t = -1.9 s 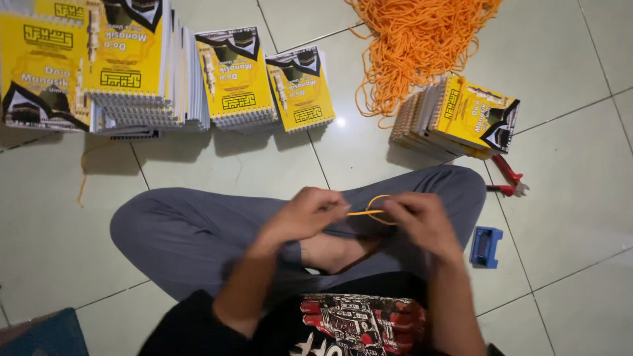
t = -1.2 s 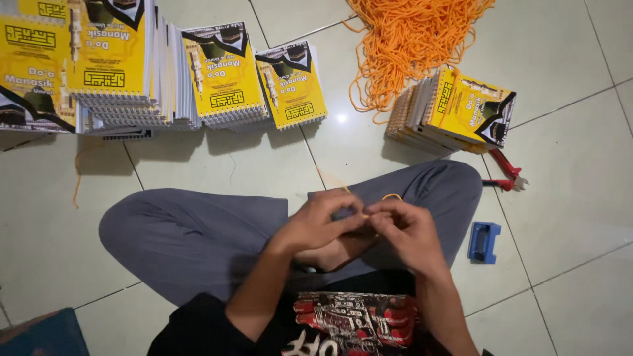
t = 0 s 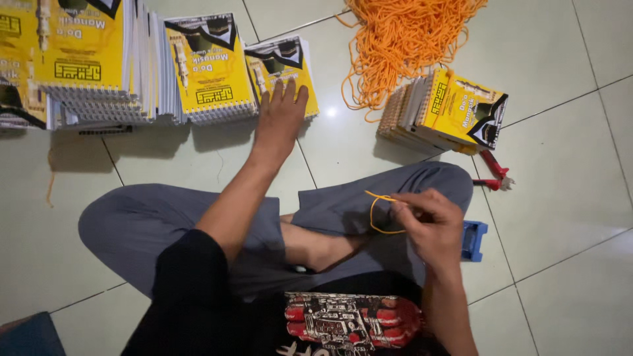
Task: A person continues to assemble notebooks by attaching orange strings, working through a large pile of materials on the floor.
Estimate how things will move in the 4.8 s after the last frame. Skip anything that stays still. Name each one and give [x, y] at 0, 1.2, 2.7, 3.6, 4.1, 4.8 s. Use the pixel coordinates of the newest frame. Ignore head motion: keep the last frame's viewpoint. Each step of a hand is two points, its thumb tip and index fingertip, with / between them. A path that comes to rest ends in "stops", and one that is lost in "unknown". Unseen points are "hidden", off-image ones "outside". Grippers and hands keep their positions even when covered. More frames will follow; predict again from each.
yellow spiral notebook: [282, 79] [276, 222] [275, 222] [289, 216] [285, 206] [312, 198]
orange string: [379, 211] [335, 210] [316, 202] [289, 190] [296, 180] [323, 187]
left hand: [284, 131]/[303, 95] [254, 172]/[275, 172] [264, 193]/[288, 185] [287, 187]/[295, 181] [306, 189]/[303, 180] [305, 181]/[327, 186]
right hand: [393, 210]/[396, 200] [340, 180]/[353, 166] [306, 230]/[321, 185] [315, 202]/[311, 193] [297, 226]/[304, 169] [335, 199]/[331, 184]

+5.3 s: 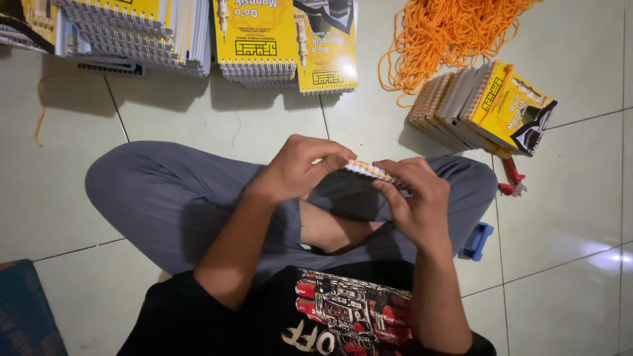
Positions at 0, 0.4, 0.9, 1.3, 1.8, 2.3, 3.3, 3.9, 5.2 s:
yellow spiral notebook: [364, 181] [369, 175] [381, 183] [380, 170] [372, 132] [370, 140] stops
orange string: [366, 169] [369, 165] [376, 199] [382, 205] [368, 174] [412, 208] [405, 199] [378, 171] [380, 204]
left hand: [347, 163]/[356, 162] [360, 174]/[360, 157] [375, 178]/[381, 166] [370, 138]/[379, 153] [280, 228]/[299, 250] [413, 225]/[411, 220] [390, 192]/[390, 206] [373, 175]/[378, 177] [384, 214]/[370, 221]
right hand: [374, 186]/[375, 170] [395, 198]/[396, 162] [405, 198]/[385, 179] [408, 192]/[399, 173] [423, 234]/[419, 226] [420, 224]/[407, 220] [444, 186]/[451, 170] [392, 192]/[385, 184] [387, 215]/[384, 211]

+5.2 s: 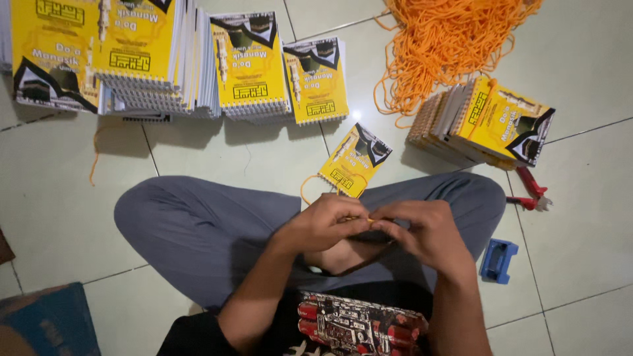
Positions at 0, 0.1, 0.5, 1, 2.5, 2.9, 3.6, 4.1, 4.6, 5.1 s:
orange string: [367, 220] [369, 223] [382, 210] [310, 190] [381, 203] [371, 197] [375, 202] [388, 205] [399, 204] [396, 207]
left hand: [371, 229]/[360, 236] [372, 230]/[362, 238] [367, 221]/[372, 220] [374, 206]/[386, 196] [380, 208]/[379, 209] [371, 201]/[372, 203] [369, 208]/[378, 205] [383, 218]/[392, 208] [387, 217]/[405, 211] [390, 211]/[399, 211]
right hand: [374, 230]/[371, 226] [374, 230]/[372, 228] [399, 212]/[399, 211] [385, 203]/[382, 205] [386, 213]/[392, 201] [380, 210]/[376, 206] [383, 209]/[382, 209] [395, 208]/[397, 210] [404, 209]/[405, 211] [405, 209]/[403, 210]

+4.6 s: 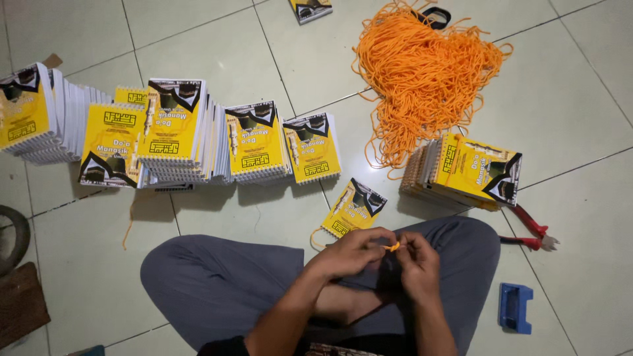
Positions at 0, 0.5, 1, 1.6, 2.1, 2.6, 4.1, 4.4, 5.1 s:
yellow spiral notebook: [354, 209] [354, 209] [354, 209] [354, 209] [354, 209] [354, 209] [229, 146] [282, 170] [330, 192]
orange string: [393, 246] [389, 248] [382, 240] [399, 242] [399, 228] [412, 265] [384, 211] [404, 263] [381, 222]
left hand: [381, 258]/[398, 251] [384, 253]/[392, 252] [389, 247]/[384, 250] [390, 259]/[388, 270] [395, 251]/[396, 259] [398, 287]/[378, 301] [206, 144]/[193, 129] [276, 178]/[264, 173] [324, 188]/[308, 173]
right hand: [399, 251]/[401, 253] [397, 250]/[395, 251] [397, 241]/[399, 251] [411, 232]/[414, 243] [395, 240]/[386, 260] [437, 247]/[424, 248] [523, 318]/[517, 311] unknown

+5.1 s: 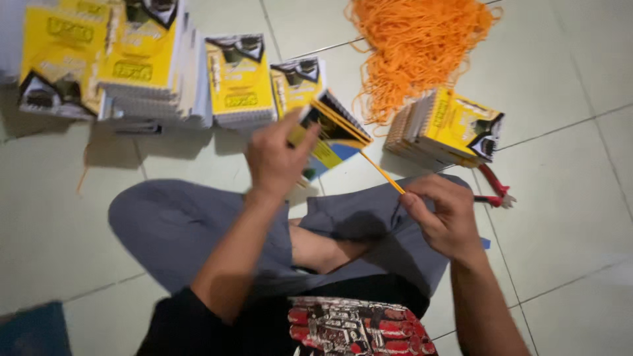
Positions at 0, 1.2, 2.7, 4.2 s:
yellow spiral notebook: [324, 138] [413, 236] [411, 233] [480, 120]
orange string: [379, 169] [427, 190] [423, 192] [450, 113]
left hand: [321, 133]/[304, 115] [416, 207]/[422, 202] [412, 202]/[415, 200] [369, 159]/[355, 144]
right hand: [403, 200]/[399, 198] [423, 208]/[426, 203] [423, 201]/[428, 201] [461, 157]/[460, 145]

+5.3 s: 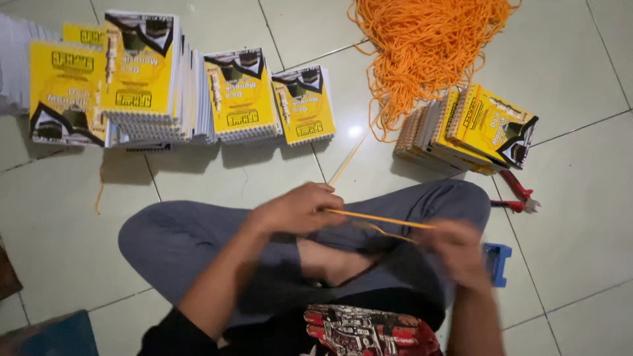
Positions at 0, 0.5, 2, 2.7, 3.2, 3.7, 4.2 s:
yellow spiral notebook: [304, 105] [304, 105] [333, 175] [327, 239] stops
orange string: [374, 218] [400, 255] [405, 162] [358, 201] [326, 210] [342, 213] [335, 219]
left hand: [346, 226]/[341, 226] [288, 219]/[278, 225] [283, 154]/[294, 134] [294, 195]/[316, 197] [296, 195]/[319, 199] stops
right hand: [438, 236]/[429, 247] [568, 300]/[583, 309] [424, 173]/[416, 175] [373, 203]/[382, 190] [339, 213]/[342, 202] [351, 220]/[353, 211] [342, 224]/[346, 221]

